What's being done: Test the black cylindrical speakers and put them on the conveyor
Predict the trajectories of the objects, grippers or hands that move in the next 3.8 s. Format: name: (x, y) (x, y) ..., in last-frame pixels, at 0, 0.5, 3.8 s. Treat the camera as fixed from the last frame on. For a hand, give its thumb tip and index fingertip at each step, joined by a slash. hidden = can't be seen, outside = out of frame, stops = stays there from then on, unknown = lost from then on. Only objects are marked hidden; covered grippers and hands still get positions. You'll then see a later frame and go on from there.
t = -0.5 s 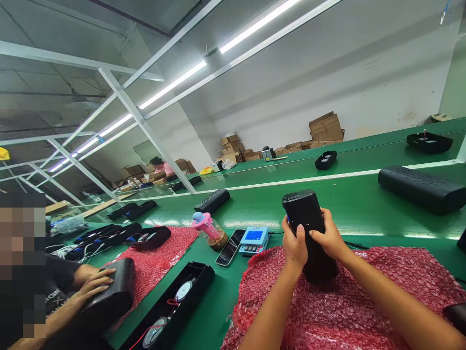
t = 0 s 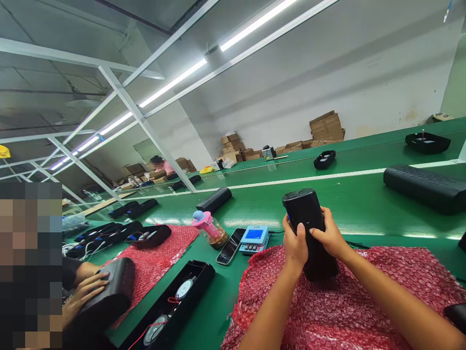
black cylindrical speaker: (311, 234) (311, 234) (333, 193)
left hand: (299, 222)/(292, 214) (298, 222)/(291, 213) (182, 234)/(183, 230)
right hand: (311, 229)/(315, 209) (311, 229)/(315, 209) (329, 184)/(338, 180)

